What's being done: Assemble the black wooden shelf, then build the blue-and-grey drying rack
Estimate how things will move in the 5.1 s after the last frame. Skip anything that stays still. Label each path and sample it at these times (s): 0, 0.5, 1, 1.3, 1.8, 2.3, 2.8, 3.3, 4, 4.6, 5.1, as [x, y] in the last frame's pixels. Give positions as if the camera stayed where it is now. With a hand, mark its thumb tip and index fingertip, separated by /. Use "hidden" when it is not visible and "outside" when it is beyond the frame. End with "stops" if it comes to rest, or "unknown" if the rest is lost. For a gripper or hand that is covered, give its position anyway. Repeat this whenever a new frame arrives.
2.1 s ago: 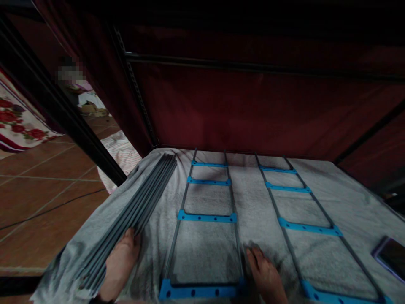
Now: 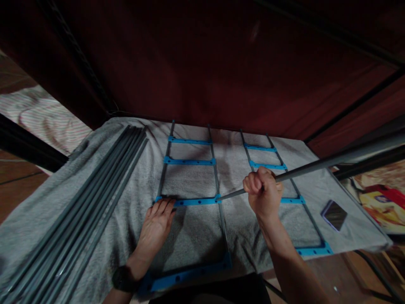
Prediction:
grey metal rod: [288, 175] [288, 171] [293, 173] [281, 168] [278, 172] [281, 172] [288, 164] [295, 161] [320, 156] [319, 151] [320, 149]
grey metal rod: hidden hidden hidden hidden hidden hidden hidden hidden hidden [112, 204] [105, 212]
right hand: [259, 168]/[262, 191] [242, 176]/[252, 194] [237, 182]/[248, 195] [229, 185]/[243, 196] [247, 175]/[256, 193] [239, 178]/[249, 194] [237, 177]/[246, 193] [234, 177]/[243, 192] [235, 180]/[245, 192] [236, 184]/[237, 178] [239, 213]/[241, 199]

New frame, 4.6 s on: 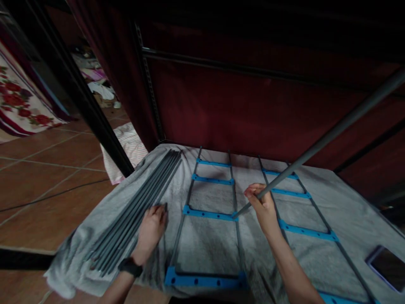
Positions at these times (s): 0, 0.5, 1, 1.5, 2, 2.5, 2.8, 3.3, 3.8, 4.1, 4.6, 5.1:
grey metal rod: [158, 203] [152, 209] [188, 200] [226, 205] [258, 192] [292, 163] [285, 151] [269, 137] [257, 132] [260, 137] [256, 136] [252, 139]
left hand: [166, 214]/[169, 208] [148, 218]/[149, 216] [183, 214]/[183, 212] [223, 214]/[225, 208] [230, 207]/[230, 199] [194, 197]/[195, 190] [191, 199]/[190, 192] [191, 196]/[189, 189] [191, 194]/[190, 188] [203, 188]/[203, 181] [229, 185]/[230, 182] [230, 185]/[230, 184]
right hand: [249, 193]/[250, 190] [254, 226]/[256, 215] [266, 221]/[264, 217] [254, 196]/[253, 197] [264, 178]/[268, 188] [290, 154]/[286, 164] [281, 142]/[279, 155] [255, 134]/[259, 148] [238, 145]/[241, 157] [237, 151]/[240, 161] [233, 151]/[238, 160] [235, 148]/[239, 158]

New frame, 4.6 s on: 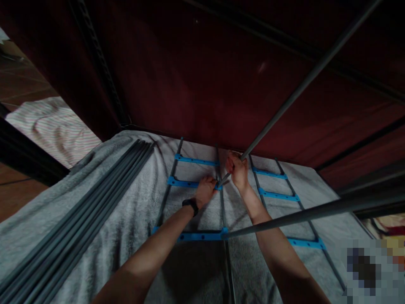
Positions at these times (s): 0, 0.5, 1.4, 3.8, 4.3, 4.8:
blue-and-grey ladder-shaped side frame: [191, 235] [190, 238] [191, 235] [97, 258] [99, 252] [99, 252]
grey metal rod: [304, 215] [304, 215] [304, 215] outside [242, 284] outside
grey metal rod: [262, 134] [258, 138] hidden [216, 193] stops
left hand: [216, 190]/[218, 186] [217, 190]/[218, 189] [214, 191]/[217, 186] [97, 235]/[83, 216] unknown

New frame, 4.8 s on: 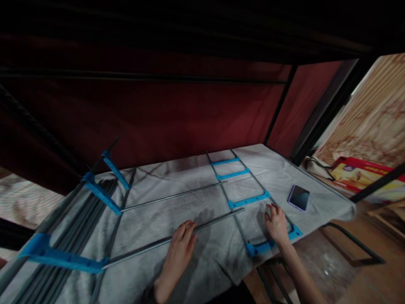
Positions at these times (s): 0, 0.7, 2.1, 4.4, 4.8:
blue-and-grey ladder-shaped side frame: [249, 200] hidden [257, 195] [252, 197] [254, 197]
left hand: [195, 235]/[198, 224] [199, 228]/[205, 223] [199, 232]/[205, 226] [193, 238]/[201, 232] [191, 241]/[202, 231]

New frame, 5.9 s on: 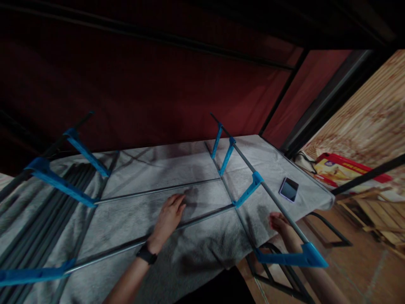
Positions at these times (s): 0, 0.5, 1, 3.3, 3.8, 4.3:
blue-and-grey ladder-shaped side frame: [47, 228] [47, 228] [47, 228] [47, 228] [47, 228] [14, 274]
blue-and-grey ladder-shaped side frame: [248, 192] [248, 192] [251, 188] [246, 183] [246, 181] [246, 179]
left hand: [184, 205]/[186, 197] [191, 189]/[194, 185] [186, 185]/[193, 179] [175, 187]/[177, 181] [66, 281]/[64, 285] [58, 268]/[59, 268]

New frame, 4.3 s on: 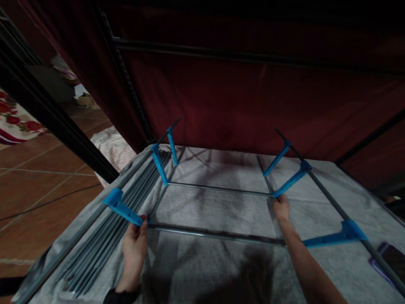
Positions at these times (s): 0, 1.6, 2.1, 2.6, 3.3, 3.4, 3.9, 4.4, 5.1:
blue-and-grey ladder-shaped side frame: [128, 210] [110, 247] [134, 207] stops
blue-and-grey ladder-shaped side frame: [313, 215] hidden [341, 264] [335, 252] [343, 256] [346, 261] [347, 264] [344, 262] [339, 259]
grey metal rod: [215, 234] [215, 234] [215, 234] [215, 234] [215, 234] [215, 234] [215, 234] [215, 234] outside
grey metal rod: [219, 188] [219, 188] [216, 224] [214, 224] stops
left hand: [147, 220]/[145, 219] outside/[127, 301] [195, 221]/[197, 215] [206, 226]/[203, 230] [205, 227]/[204, 225] [205, 227]/[203, 224] [206, 227]/[203, 226] [208, 243]/[209, 238] outside

